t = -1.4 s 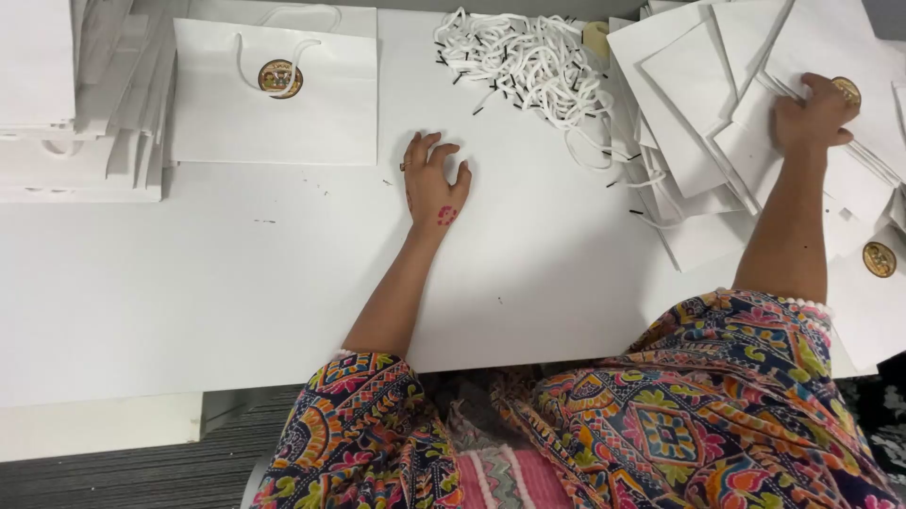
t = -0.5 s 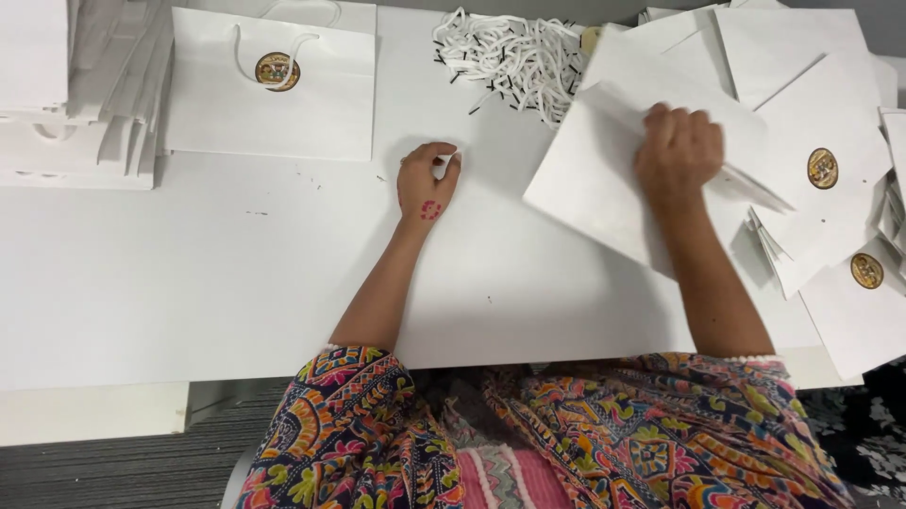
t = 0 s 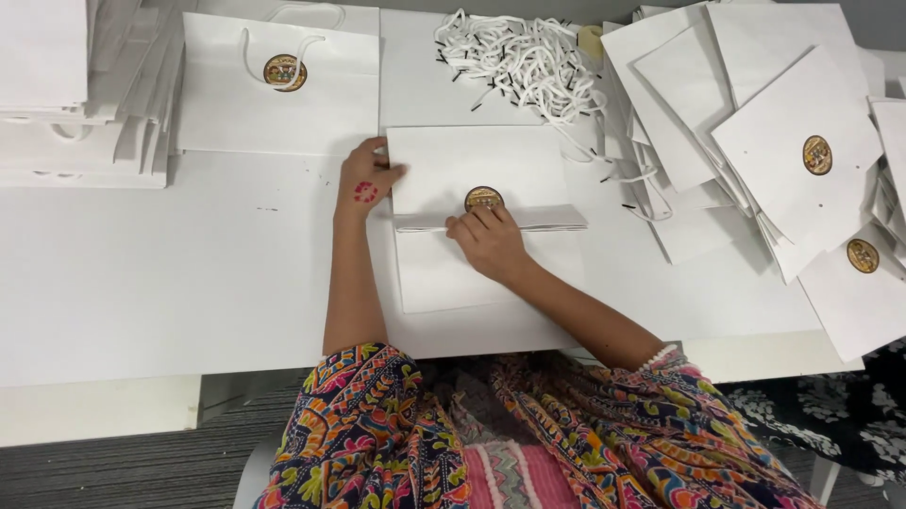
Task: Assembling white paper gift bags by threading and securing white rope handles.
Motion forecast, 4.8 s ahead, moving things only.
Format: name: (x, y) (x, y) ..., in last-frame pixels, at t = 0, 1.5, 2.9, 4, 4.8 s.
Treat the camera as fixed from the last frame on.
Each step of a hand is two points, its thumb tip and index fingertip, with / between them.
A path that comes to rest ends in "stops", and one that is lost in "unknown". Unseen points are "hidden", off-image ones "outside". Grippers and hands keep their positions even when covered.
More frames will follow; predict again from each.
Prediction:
white rope handle with black tips: hidden (655, 97) (501, 94) (482, 141) (477, 141)
left hand: (406, 170)/(387, 142) (433, 247)/(452, 191) (429, 229)/(429, 221) (437, 240)/(431, 228) (430, 224)/(427, 220)
right hand: (449, 230)/(453, 225) (734, 72)/(727, 49) (479, 121)/(477, 119) (456, 195)/(454, 191) (445, 212)/(441, 210)

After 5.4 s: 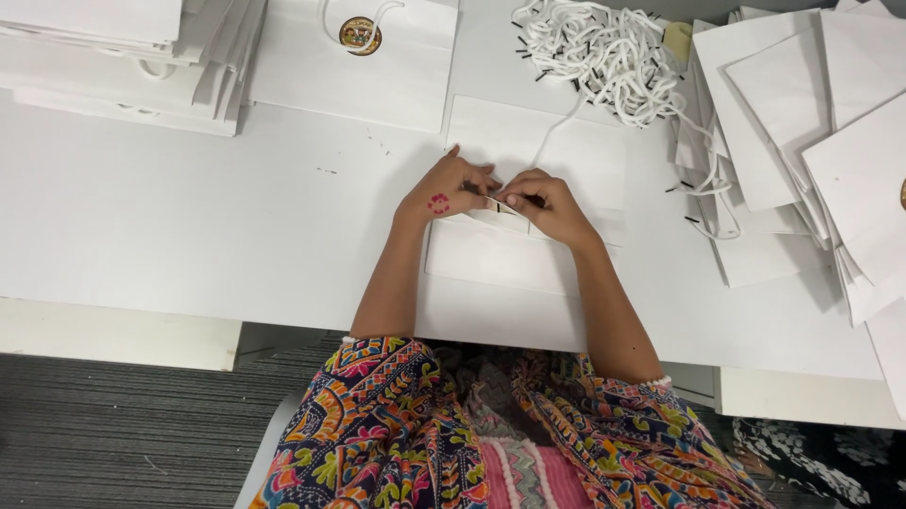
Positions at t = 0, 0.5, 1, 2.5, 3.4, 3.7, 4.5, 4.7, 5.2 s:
white rope handle with black tips: (546, 136) (548, 135) (551, 134) (555, 136) (607, 162) (624, 151) (570, 160) (562, 181) (532, 179)
left hand: (489, 208)/(483, 205) (488, 205)/(492, 201) (487, 189)/(478, 202) (489, 191)/(492, 195) (490, 190)/(489, 191) (489, 191)/(487, 192) (487, 195)/(487, 193) stops
right hand: (505, 201)/(500, 198) (500, 220)/(499, 198) (509, 198)/(510, 192) (523, 187)/(513, 176) (681, 124)/(664, 158) (699, 128)/(680, 146) (574, 176)/(566, 160) (576, 182)/(583, 180) (564, 177)/(557, 158)

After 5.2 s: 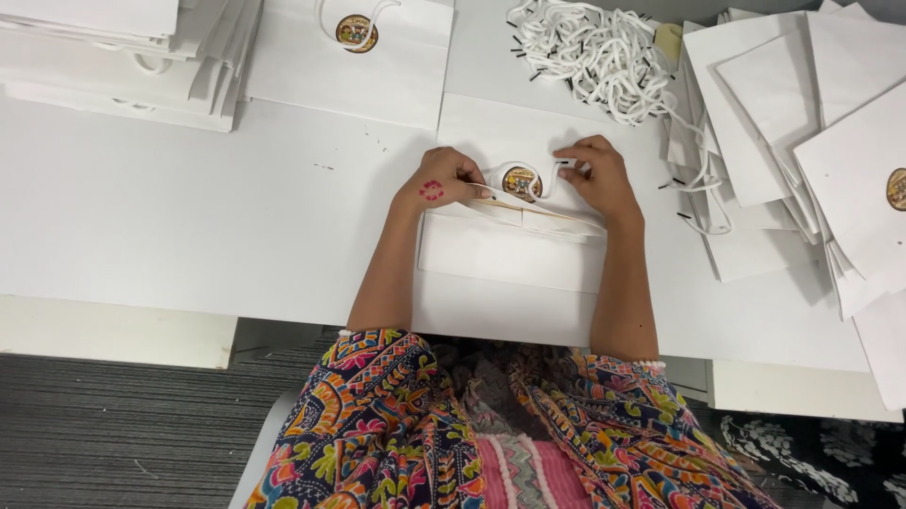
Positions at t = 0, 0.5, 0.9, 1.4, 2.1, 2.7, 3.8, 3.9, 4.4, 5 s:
white rope handle with black tips: (529, 175) (528, 169) (519, 164) (512, 149) (500, 145) stops
left hand: (488, 197)/(478, 190) (532, 239)/(532, 211) (532, 216)/(524, 203) (532, 190)/(520, 189) stops
right hand: (561, 174)/(554, 154) (554, 170)/(561, 156) (572, 153)/(571, 151) (578, 154)/(575, 156) (560, 182)/(558, 179) (559, 182)/(557, 178) (556, 187)/(555, 185) stops

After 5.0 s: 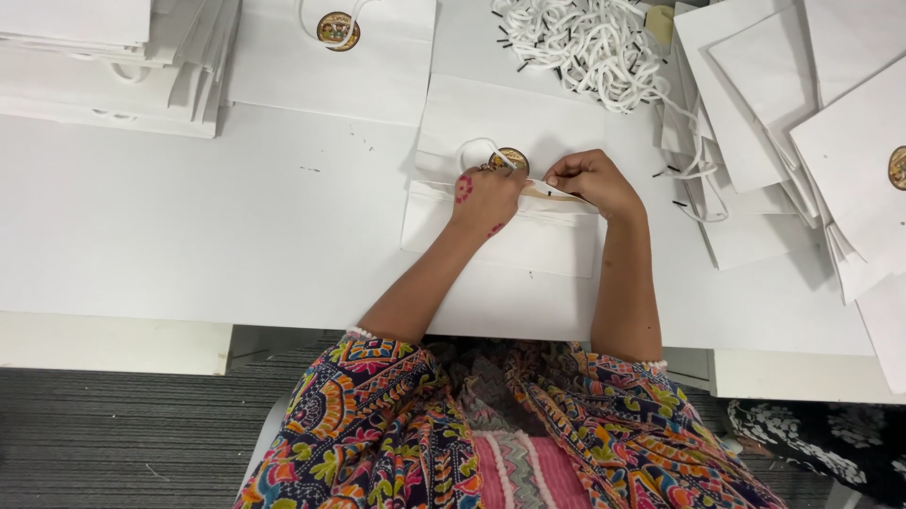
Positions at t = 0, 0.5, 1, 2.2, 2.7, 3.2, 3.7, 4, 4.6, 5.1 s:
white rope handle with black tips: (491, 143) (491, 142) (489, 140) (492, 142) (495, 142) (496, 144) (534, 143) (530, 144) stops
white rope handle with black tips: hidden hidden hidden hidden hidden hidden hidden hidden (611, 104) (639, 114)
left hand: (525, 182)/(516, 184) (525, 178)/(517, 183) (523, 176)/(516, 183) (525, 173)/(516, 178) (527, 173)/(518, 180) (526, 177)/(514, 184) (526, 179)/(511, 185) (529, 199)/(509, 182) (489, 168)/(485, 170) (488, 224)/(497, 192)
right hand: (553, 184)/(547, 180) (552, 182)/(552, 184) (553, 192)/(552, 170) (547, 184)/(554, 173) (555, 183)/(558, 179) (550, 185)/(541, 181) (577, 140)/(567, 146) (576, 142)/(565, 152) (582, 133)/(588, 112) (638, 113)/(649, 93)

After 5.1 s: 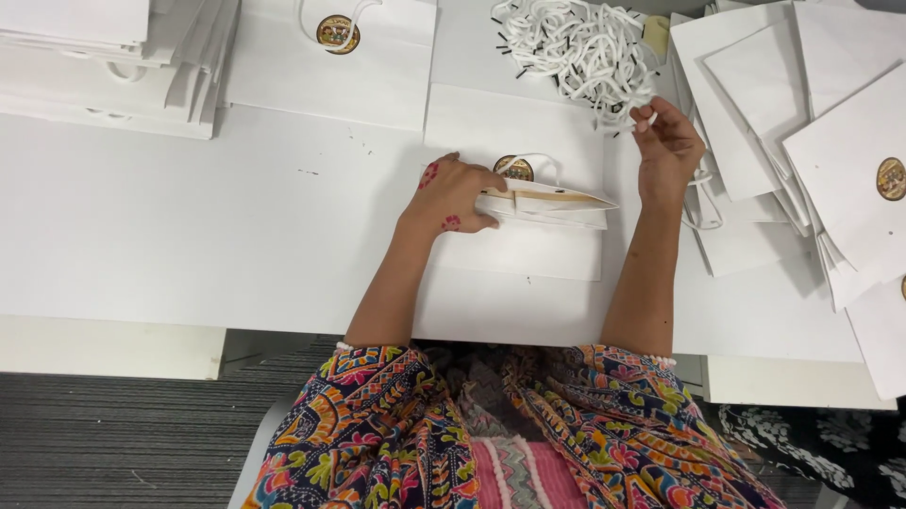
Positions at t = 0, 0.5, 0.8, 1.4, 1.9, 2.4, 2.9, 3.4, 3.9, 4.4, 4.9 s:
white paper gift bag with round logo: (514, 191) (508, 215) (514, 230) (513, 212) (509, 206) stops
white rope handle with black tips: (640, 122) (613, 144) (602, 126) (567, 136) (547, 141) (547, 142) (538, 141) (523, 142) (511, 132) (517, 130) (512, 155)
left hand: (488, 228)/(498, 196) (484, 180)/(494, 181) (496, 181)/(497, 181) (496, 173)/(476, 155) (494, 180)/(479, 144) (491, 182)/(477, 151) (487, 185)/(477, 153) (481, 181)/(479, 151) (475, 178)/(480, 150) (483, 180)/(479, 147) (482, 171)/(475, 160)
right hand: (639, 121)/(650, 102) (612, 125)/(616, 114) (596, 133)/(601, 108) (557, 143)/(559, 120) (542, 146)/(540, 127) (514, 159)/(521, 142) (492, 155)/(492, 137) (484, 163)/(480, 151) (473, 162)/(485, 147) (479, 157)/(484, 144) (480, 162)/(494, 161)

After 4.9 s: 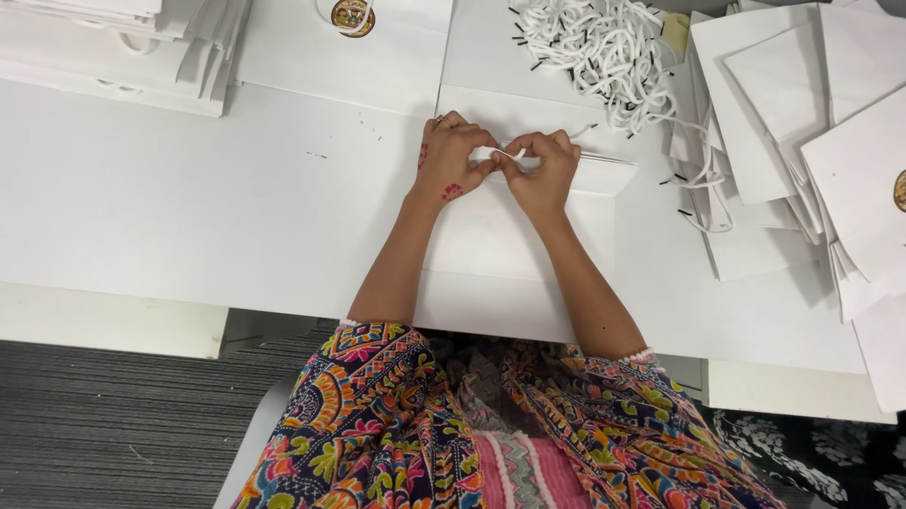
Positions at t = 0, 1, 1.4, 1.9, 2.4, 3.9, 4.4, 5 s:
white paper gift bag with round logo: (521, 201) (525, 199) (524, 202) (524, 206) (525, 199) (514, 171) (520, 152) (514, 209)
white rope handle with black tips: (529, 150) (550, 143) (552, 145) (547, 147) (538, 135) (595, 145) (621, 152) (592, 179)
left hand: (497, 164)/(491, 152) (506, 171)/(499, 158) (508, 175)/(500, 162) (508, 178)/(499, 158) (508, 168)/(506, 152) (535, 149)/(531, 152) (554, 154)/(549, 152) (558, 159)/(546, 159)
right hand: (496, 155)/(511, 154) (515, 152)/(517, 153) (515, 157)/(519, 159) (522, 154)/(523, 159) (536, 144)/(535, 147) (633, 135)/(622, 99) (635, 118)/(639, 108) (611, 135)/(606, 123)

